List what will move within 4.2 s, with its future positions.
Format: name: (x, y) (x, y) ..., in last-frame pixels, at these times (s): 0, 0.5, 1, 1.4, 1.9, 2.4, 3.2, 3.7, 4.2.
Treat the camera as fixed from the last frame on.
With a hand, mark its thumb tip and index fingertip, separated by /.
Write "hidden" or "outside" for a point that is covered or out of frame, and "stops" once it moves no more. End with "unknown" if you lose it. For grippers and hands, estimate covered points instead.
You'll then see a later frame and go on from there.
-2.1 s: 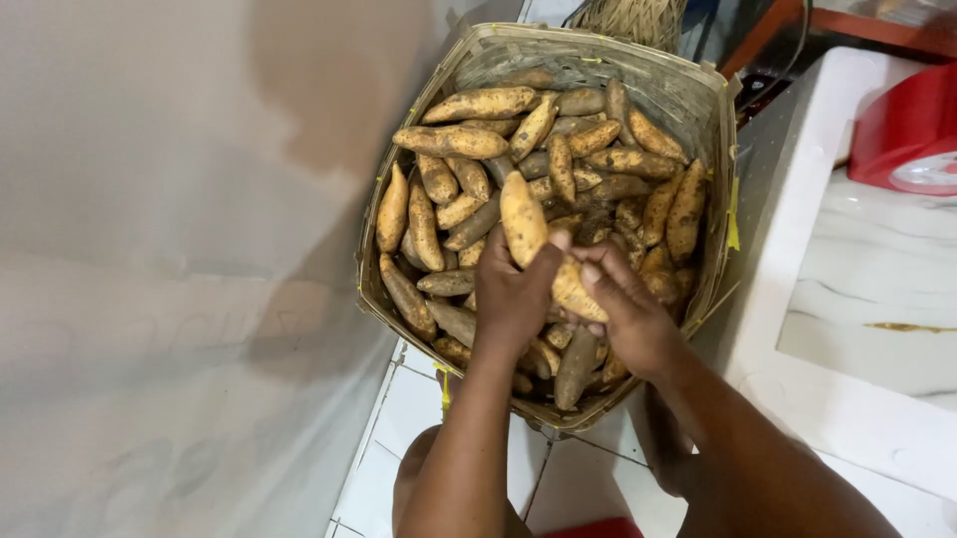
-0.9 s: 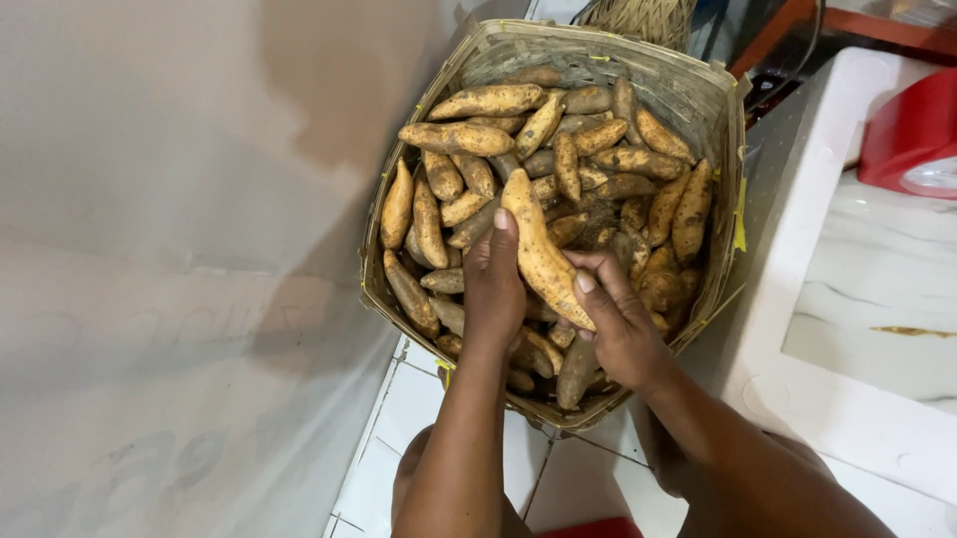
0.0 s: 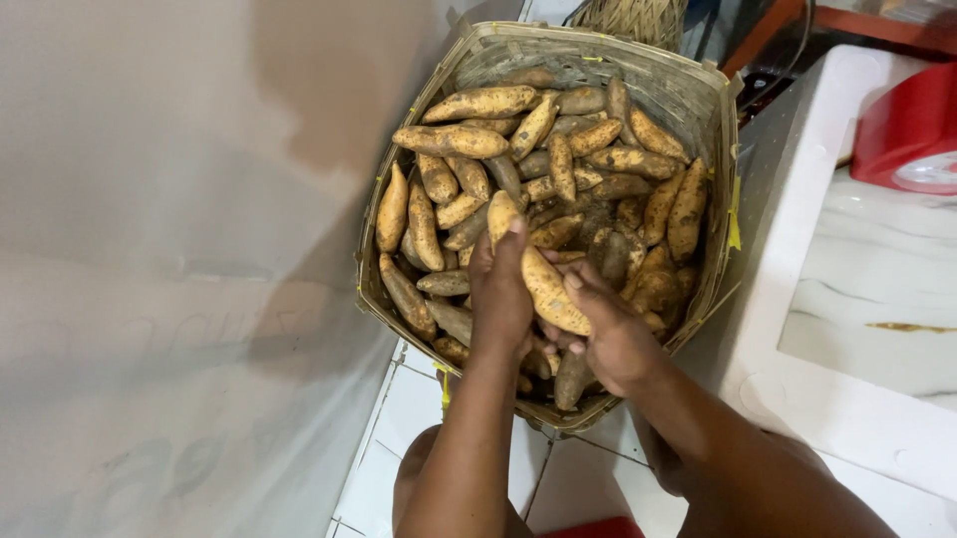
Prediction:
curved yellow-orange sweet potato: (534, 271) (528, 272) (612, 243) (589, 253) (541, 266) (532, 296) (565, 268) (547, 289) (525, 288)
left hand: (543, 228)/(525, 220) (511, 226)/(517, 233) (585, 255)/(573, 236) (597, 257)/(551, 219) (537, 225)/(535, 215) (481, 218)/(529, 230) (571, 238)/(556, 221) (507, 223)/(536, 222) (475, 219)/(515, 229)
right hand: (565, 278)/(538, 280) (568, 279)/(546, 273) (651, 200)/(634, 218) (591, 237)/(574, 222) (552, 283)/(546, 243) (546, 311)/(539, 299) (570, 276)/(554, 275) (567, 283)/(554, 289) (540, 313)/(539, 300)

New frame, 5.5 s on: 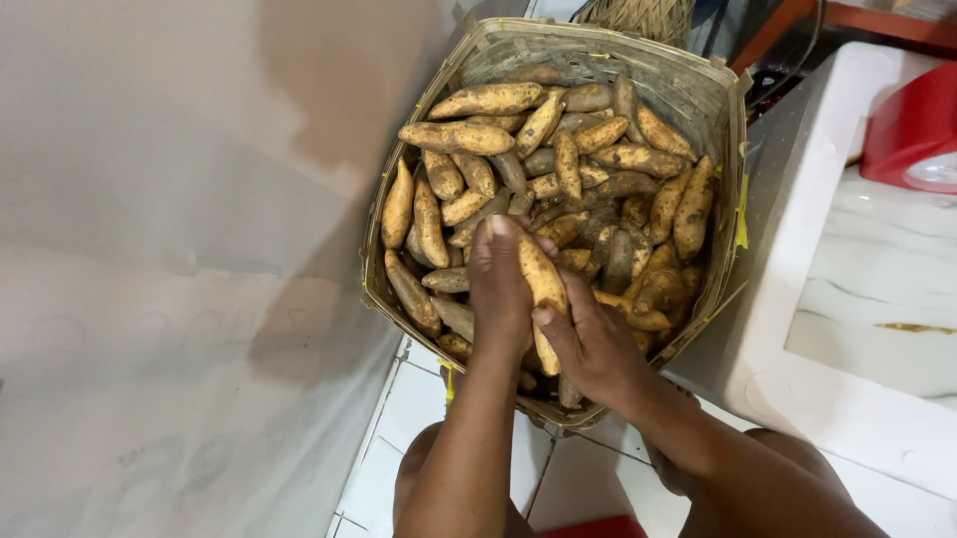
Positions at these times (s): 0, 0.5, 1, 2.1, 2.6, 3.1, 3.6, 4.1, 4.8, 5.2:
curved yellow-orange sweet potato: (541, 287) (519, 286) (551, 256) (521, 288) (534, 278) (555, 262) (529, 282) (543, 262) (515, 284) (549, 258)
left hand: (496, 216)/(536, 224) (455, 214)/(507, 235) (566, 229)/(547, 218) (471, 212)/(523, 225) (512, 214)/(538, 229) (573, 239)/(535, 223) (480, 213)/(517, 220) (530, 205)/(499, 219) (457, 214)/(495, 229) (573, 236)/(541, 212)
right hand: (542, 301)/(537, 269) (516, 352)/(538, 264) (568, 288)/(560, 225) (529, 324)/(526, 258) (544, 302)/(538, 248) (561, 280)/(547, 254) (545, 312)/(540, 267) (561, 276)/(552, 238) (539, 321)/(542, 292) (564, 277)/(555, 268)

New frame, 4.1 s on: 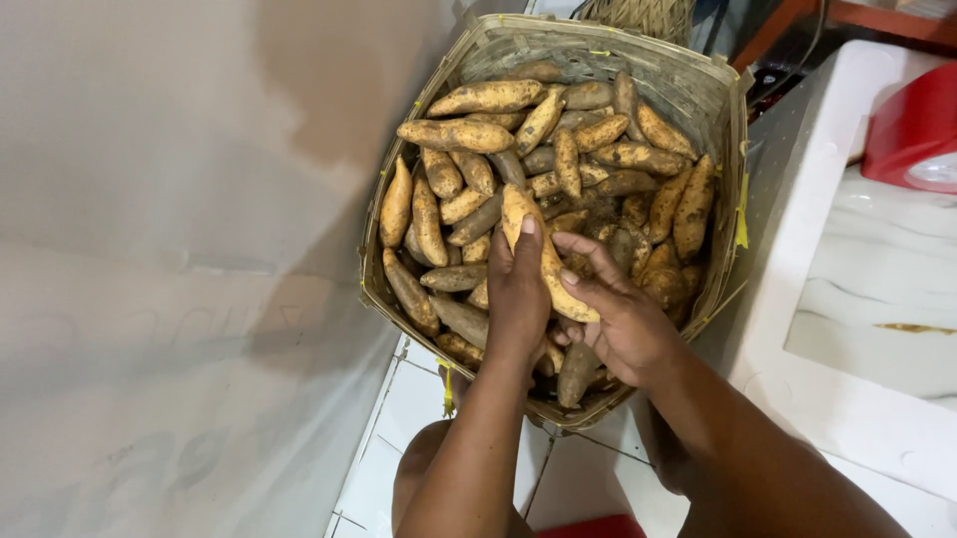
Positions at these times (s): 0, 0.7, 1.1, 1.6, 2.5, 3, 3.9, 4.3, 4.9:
curved yellow-orange sweet potato: (543, 260) (514, 283) (548, 256) (517, 287) (535, 293) (526, 274) (508, 289) (532, 252) (527, 288)
left hand: (529, 203)/(499, 217) (456, 212)/(494, 227) (573, 234)/(541, 210) (455, 211)/(482, 226) (458, 212)/(472, 234) (528, 229)/(530, 239) (472, 214)/(484, 229) (564, 239)/(541, 226) (513, 219)/(511, 223)
right hand: (560, 275)/(552, 236) (538, 320)/(541, 290) (564, 276)/(555, 267) (543, 301)/(531, 279) (557, 289)/(529, 276) (537, 318)/(543, 253) (528, 337)/(533, 292) (542, 298)/(542, 271) (550, 299)/(528, 284)

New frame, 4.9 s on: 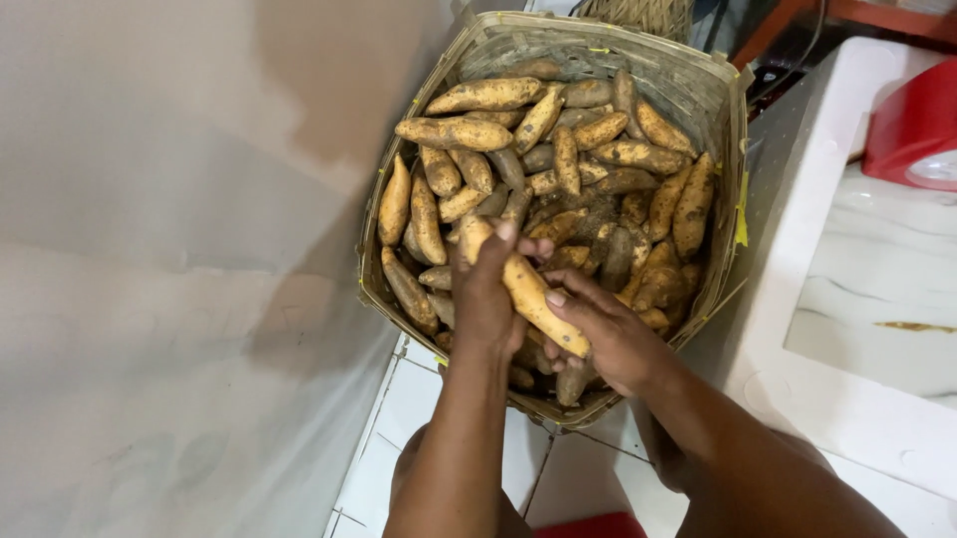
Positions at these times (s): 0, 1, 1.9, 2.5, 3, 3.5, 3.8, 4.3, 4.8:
curved yellow-orange sweet potato: (523, 287) (515, 270) (507, 285) (525, 247) (534, 250) (503, 291) (530, 243) (507, 289) (496, 256)
left hand: (508, 217)/(506, 221) (502, 211)/(496, 224) (473, 210)/(490, 211) (530, 215)/(530, 213) (549, 221)/(529, 215) (450, 211)/(457, 213) (535, 231)/(521, 223) (462, 215)/(466, 226) (501, 219)/(496, 207)
right hand: (546, 298)/(524, 283) (529, 311)/(549, 258) (523, 325)/(535, 290) (544, 297)/(551, 265) (565, 274)/(551, 258) (523, 338)/(529, 296) (550, 303)/(557, 260) (543, 304)/(513, 311) (521, 326)/(528, 276)

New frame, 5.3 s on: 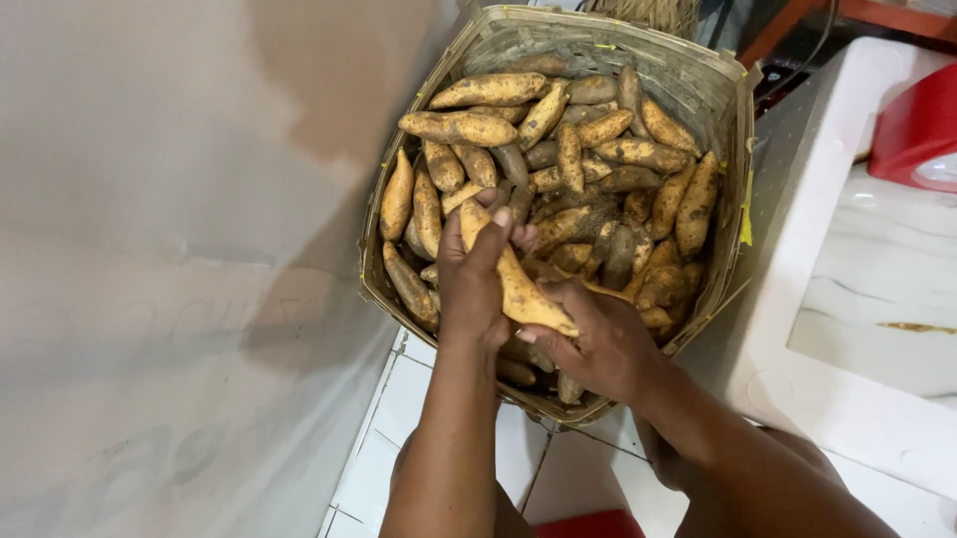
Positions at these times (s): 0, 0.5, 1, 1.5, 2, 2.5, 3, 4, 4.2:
curved yellow-orange sweet potato: (511, 279) (536, 243) (525, 276) (533, 254) (548, 258) (530, 269) (559, 226) (603, 260) (614, 263)
left hand: (506, 215)/(495, 193) (567, 228)/(548, 211) (501, 211)/(500, 195) (544, 216)/(535, 210) (560, 220)/(524, 200) (492, 200)/(533, 214) (592, 228)/(579, 218) (575, 233)/(595, 245) (594, 244)/(614, 251)
right hand: (526, 331)/(543, 293) (566, 281)/(557, 263) (553, 311)/(549, 281) (563, 291)/(558, 271) (585, 268)/(567, 280) (569, 291)/(554, 294) (572, 283)/(584, 258) (569, 281)/(582, 230) (614, 244)/(599, 259)

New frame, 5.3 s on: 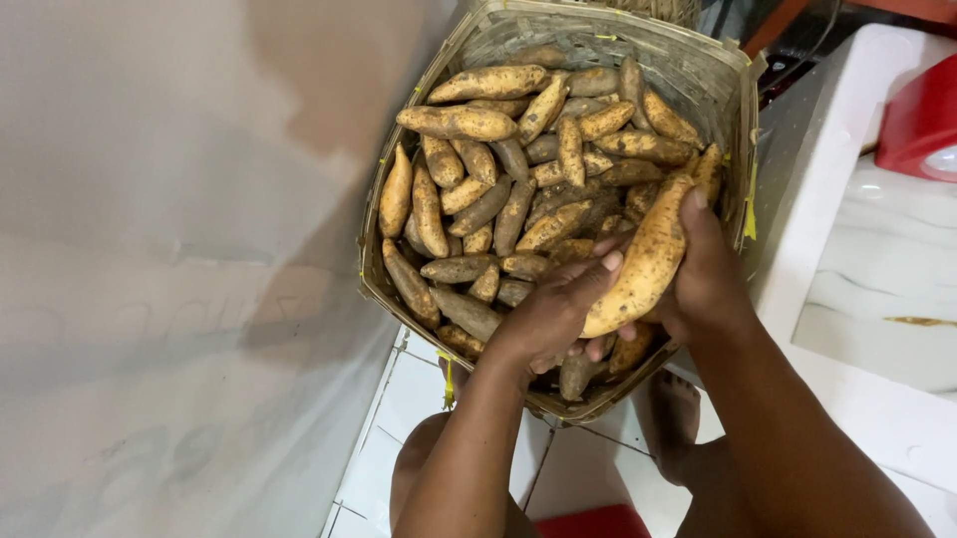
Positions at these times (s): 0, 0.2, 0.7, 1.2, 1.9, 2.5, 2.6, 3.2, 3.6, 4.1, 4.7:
curved yellow-orange sweet potato: (649, 260) (649, 262) (662, 271) (639, 242) (645, 241) (652, 246) (660, 244) (619, 225) (633, 242) (634, 249) (630, 250)
left hand: (626, 243)/(648, 273) (619, 256)/(639, 275) (631, 275)/(646, 286) (618, 258)/(621, 245) (625, 265)/(623, 243) (654, 291)/(624, 239) (663, 299)/(621, 250) (616, 257)/(614, 253) (644, 278)/(619, 262) (649, 289)/(625, 268) (638, 285)/(622, 260)
right hand: (710, 186)/(616, 268) (674, 200)/(628, 220) (710, 177)/(658, 238) (636, 216)/(613, 225) (651, 200)/(639, 201) (718, 156)/(630, 209) (728, 169)/(639, 227) (608, 212)/(585, 213) (640, 206)/(618, 190) (665, 194)/(610, 198) (639, 200)/(620, 184)

